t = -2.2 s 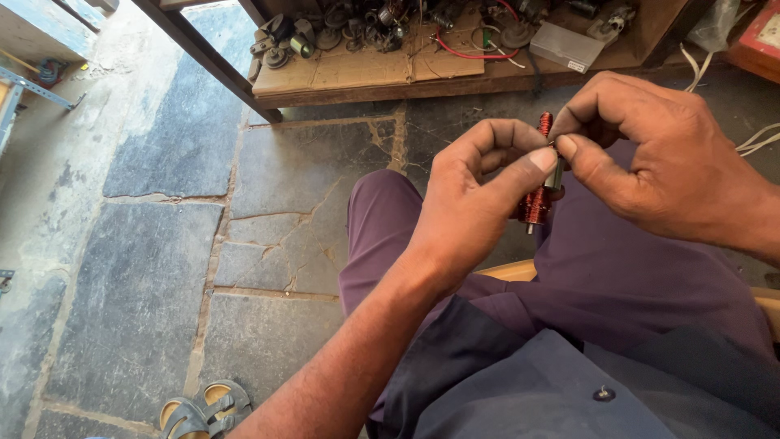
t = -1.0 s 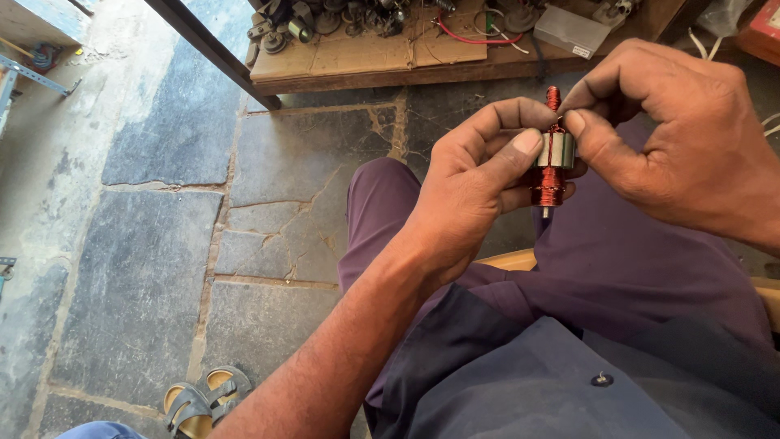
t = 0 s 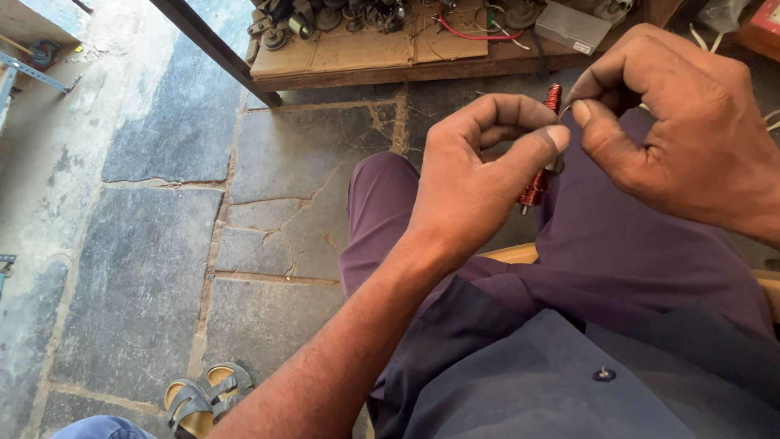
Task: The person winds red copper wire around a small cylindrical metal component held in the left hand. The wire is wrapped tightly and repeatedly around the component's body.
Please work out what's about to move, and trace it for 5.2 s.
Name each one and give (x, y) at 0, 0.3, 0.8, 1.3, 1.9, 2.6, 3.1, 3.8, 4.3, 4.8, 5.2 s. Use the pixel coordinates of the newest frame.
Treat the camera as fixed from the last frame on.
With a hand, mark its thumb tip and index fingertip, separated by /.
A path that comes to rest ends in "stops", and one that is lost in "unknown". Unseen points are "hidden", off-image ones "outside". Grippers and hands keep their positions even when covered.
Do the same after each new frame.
small motor armature wound with red copper wire: (545, 150) (541, 150) (548, 155) (532, 150) (536, 150) (541, 150) (506, 160) (481, 188) (482, 178) (491, 172) (479, 164)
left hand: (556, 134)/(551, 123) (535, 119)/(542, 125) (539, 120)/(553, 128) (525, 119)/(531, 121) (537, 155)/(524, 113) (565, 164)/(542, 118) (527, 170)/(494, 143) (507, 185)/(498, 187) (505, 184)/(484, 165) (502, 154)/(495, 151) (477, 140)/(482, 139)
right hand: (580, 110)/(594, 98) (582, 126)/(587, 112) (595, 145)/(589, 141) (572, 158)/(566, 152) (563, 142)/(549, 126) (565, 131)/(566, 122) (533, 147)/(527, 148) (499, 172)/(493, 182) (506, 163)/(498, 167) (519, 159)/(510, 150) (529, 159)/(531, 149)

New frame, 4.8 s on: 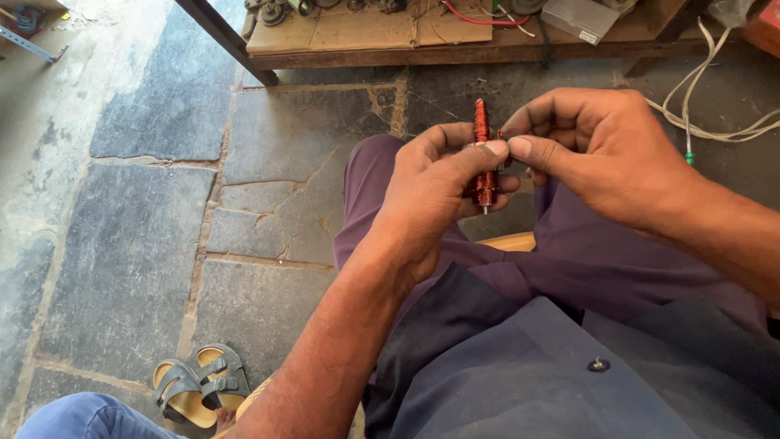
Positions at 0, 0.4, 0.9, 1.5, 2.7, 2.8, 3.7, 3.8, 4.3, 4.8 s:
small motor armature wound with red copper wire: (485, 159) (473, 150) (442, 131) (462, 141) (490, 163) (490, 161) (511, 168) (512, 166) (511, 163) (510, 159)
left hand: (497, 139)/(490, 137) (472, 125)/(477, 125) (427, 103)/(447, 109) (421, 88)/(479, 119) (470, 135)/(513, 140) (471, 136)/(512, 138) (521, 155)/(513, 137) (519, 157)/(512, 136) (519, 156)/(513, 142) (520, 155)/(510, 124)
right hand: (514, 146)/(506, 136) (524, 146)/(527, 137) (523, 132)/(506, 102) (519, 147)/(502, 112) (532, 130)/(528, 113) (532, 131)/(522, 113) (536, 128)/(524, 108) (537, 127)/(529, 102) (539, 140)/(531, 130) (537, 134)/(526, 121)

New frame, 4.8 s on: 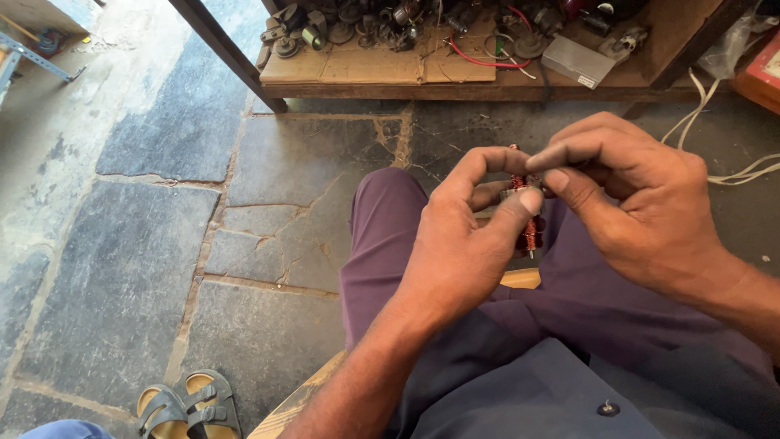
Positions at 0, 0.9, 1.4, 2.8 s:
left hand: (536, 196)/(526, 166) (538, 213)/(531, 183) (540, 206)/(529, 177) (538, 202)/(532, 166)
right hand: (552, 176)/(542, 164) (553, 192)/(551, 181) (558, 185)/(552, 171) (556, 176)/(554, 157)

